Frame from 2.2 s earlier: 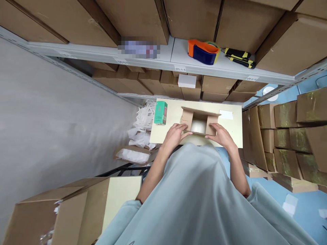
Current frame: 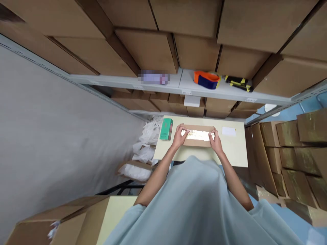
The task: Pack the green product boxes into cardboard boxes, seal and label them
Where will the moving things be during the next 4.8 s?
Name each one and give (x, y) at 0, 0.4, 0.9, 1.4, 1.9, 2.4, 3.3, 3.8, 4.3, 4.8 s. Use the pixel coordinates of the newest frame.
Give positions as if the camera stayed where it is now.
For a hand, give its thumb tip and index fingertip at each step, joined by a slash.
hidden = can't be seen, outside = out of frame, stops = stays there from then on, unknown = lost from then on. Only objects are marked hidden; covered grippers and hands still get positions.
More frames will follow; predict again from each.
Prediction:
orange and blue tape dispenser: (206, 80) (206, 80) (204, 81) (206, 100) (201, 127) (200, 138) (201, 143) (200, 137) (193, 132) (190, 130)
left hand: (189, 130)/(186, 132) (185, 121)/(186, 122) (201, 93)/(206, 92) (196, 116)/(195, 112) (191, 142)/(194, 137) (188, 139)/(188, 130) (176, 154)/(179, 155) (174, 135)/(173, 137) (174, 134)/(174, 135) (181, 130)/(181, 132)
right hand: (210, 134)/(209, 134) (208, 120)/(209, 118) (206, 87)/(208, 81) (204, 108)/(205, 104) (194, 138)/(188, 134) (204, 147)/(204, 145) (211, 148)/(211, 154) (201, 142)/(208, 142) (192, 136)/(203, 138) (188, 134)/(201, 136)

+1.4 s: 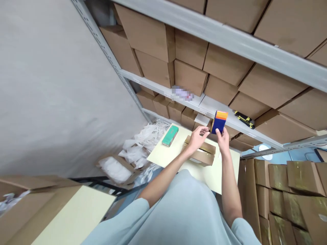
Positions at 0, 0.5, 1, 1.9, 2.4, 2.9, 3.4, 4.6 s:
small brown cardboard box: (201, 152) (201, 152) (201, 152) (201, 152) (201, 152) (201, 152) (195, 148) (201, 149)
orange and blue tape dispenser: (219, 122) (213, 140) (212, 148) (213, 152) (206, 150) (201, 145) (199, 143) (235, 155)
left hand: (209, 132)/(208, 129) (203, 149)/(205, 146) (208, 143)/(209, 137) (197, 151)/(198, 153) (183, 142)/(181, 144) (181, 142)/(180, 143) (188, 141)/(186, 143) (191, 157)/(195, 138)
right hand: (217, 128)/(216, 125) (206, 147)/(200, 143) (210, 158)/(209, 157) (216, 160)/(215, 165) (207, 154)/(211, 157) (200, 147)/(207, 152) (196, 145)/(206, 150) (234, 154)/(245, 162)

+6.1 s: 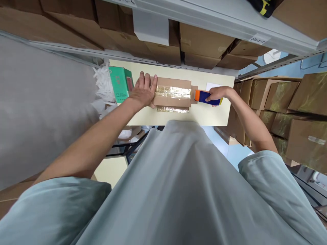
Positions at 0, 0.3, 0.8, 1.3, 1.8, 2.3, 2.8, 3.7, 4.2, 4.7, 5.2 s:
small brown cardboard box: (172, 95) (173, 95) (161, 97) (161, 97) (160, 95) (168, 91) (164, 96) (170, 100) (173, 99) stops
orange and blue tape dispenser: (208, 97) (202, 97) (196, 46) outside outside stops
left hand: (167, 101)/(153, 76) (164, 104)/(155, 77) (192, 104)/(189, 63) (196, 61)/outside (143, 96)/(136, 86) (164, 89)/(148, 88) (143, 91)/(147, 94) (144, 90)/(148, 88) (139, 100)/(149, 102) (170, 109)/(171, 113) (166, 117)/(156, 100)
right hand: (203, 104)/(207, 104) (201, 103)/(203, 103) (201, 72)/(208, 62) outside (189, 85)/(196, 69) (178, 91)/(191, 93) (184, 93)/(186, 102) (191, 97)/(189, 99) (192, 110)/(192, 114) (185, 97)/(180, 89) (184, 99)/(182, 87)

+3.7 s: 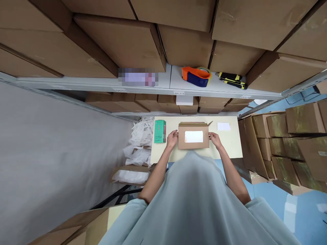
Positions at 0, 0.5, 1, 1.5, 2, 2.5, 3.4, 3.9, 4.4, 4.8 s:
small brown cardboard box: (194, 135) (196, 135) (196, 133) (196, 135) (195, 138) (196, 138) (183, 152) (142, 221) outside outside
left hand: (177, 131)/(178, 129) (174, 138)/(179, 139) (197, 141)/(196, 145) (193, 149)/(186, 136) (191, 148)/(178, 134) (187, 146)/(177, 134) (154, 170)/(147, 162) outside outside outside
right hand: (209, 131)/(207, 134) (211, 141)/(211, 145) (206, 131)/(201, 127) (204, 133)/(202, 125) (206, 142)/(207, 132) (209, 142)/(212, 133) (200, 147)/(203, 147) (145, 211)/(154, 201) outside outside

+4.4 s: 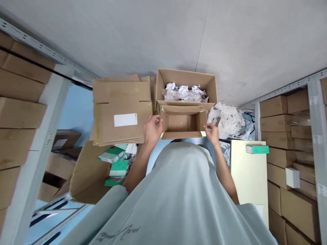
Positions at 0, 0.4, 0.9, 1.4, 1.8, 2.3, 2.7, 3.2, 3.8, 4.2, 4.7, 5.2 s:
small brown cardboard box: (183, 122) (178, 121) (181, 123) (181, 123) (181, 123) (181, 123) (181, 123) (181, 123) (181, 123) (181, 123) (180, 123) (207, 140)
clear bubble wrap piece: hidden (183, 95) (175, 81) (176, 107) (177, 113) (181, 113) (184, 113) (178, 110) (178, 110) (178, 110) (178, 110) (219, 138)
clear bubble wrap piece: hidden hidden hidden (191, 94) (191, 94) (191, 94) (191, 94) (193, 92) (174, 118) (173, 119) (172, 119) (203, 132)
left hand: (161, 120)/(161, 117) (159, 107)/(157, 98) (179, 108)/(178, 89) (178, 106)/(178, 108) (181, 115)/(181, 113) (184, 123)/(189, 121) (181, 121)/(185, 117) (174, 111)/(176, 106) (174, 123)/(178, 117) (169, 124)/(172, 116) (162, 125)/(157, 122) (190, 128)/(190, 129)
right hand: (204, 126)/(205, 128) (188, 97)/(185, 93) (178, 103)/(177, 105) (182, 115)/(183, 100) (184, 119)/(182, 116) (187, 123)/(184, 124) (191, 110)/(191, 113) (203, 92)/(200, 91) (174, 127)/(171, 119) (174, 122)/(171, 123) (202, 122)/(205, 120) (225, 156)/(223, 160)

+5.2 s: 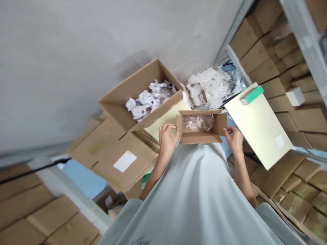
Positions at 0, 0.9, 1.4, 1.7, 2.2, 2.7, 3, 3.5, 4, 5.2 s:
small brown cardboard box: (200, 127) (278, 126) (273, 124) (273, 124) (273, 124) (273, 124) (273, 124) (272, 125) (236, 116) (153, 126)
green product box: (253, 95) (253, 95) (255, 94) (254, 94) (293, 122) (269, 124) (277, 123) (273, 123) (236, 115) (148, 123)
clear bubble wrap piece: (206, 122) (284, 129) (275, 128) (275, 128) (275, 128) (275, 128) (275, 128) (274, 132) (241, 123) (158, 125)
clear bubble wrap piece: (192, 122) (264, 120) (257, 118) (257, 118) hidden hidden hidden hidden hidden hidden
left hand: (177, 129)/(178, 130) (267, 116)/(266, 116) (254, 104)/(250, 95) (252, 101)/(250, 98) (277, 115)/(290, 112) (263, 117)/(268, 115) (270, 112)/(273, 110) (259, 113)/(258, 114) (216, 117)/(216, 118) (131, 128)/(130, 120)
right hand: (224, 128)/(225, 131) (281, 139)/(278, 140) (291, 140)/(283, 141) (300, 141)/(290, 143) (300, 136)/(314, 126) (272, 133)/(276, 126) (284, 137)/(284, 134) (278, 140)/(277, 142) (253, 124)/(251, 127) (159, 92)/(163, 88)

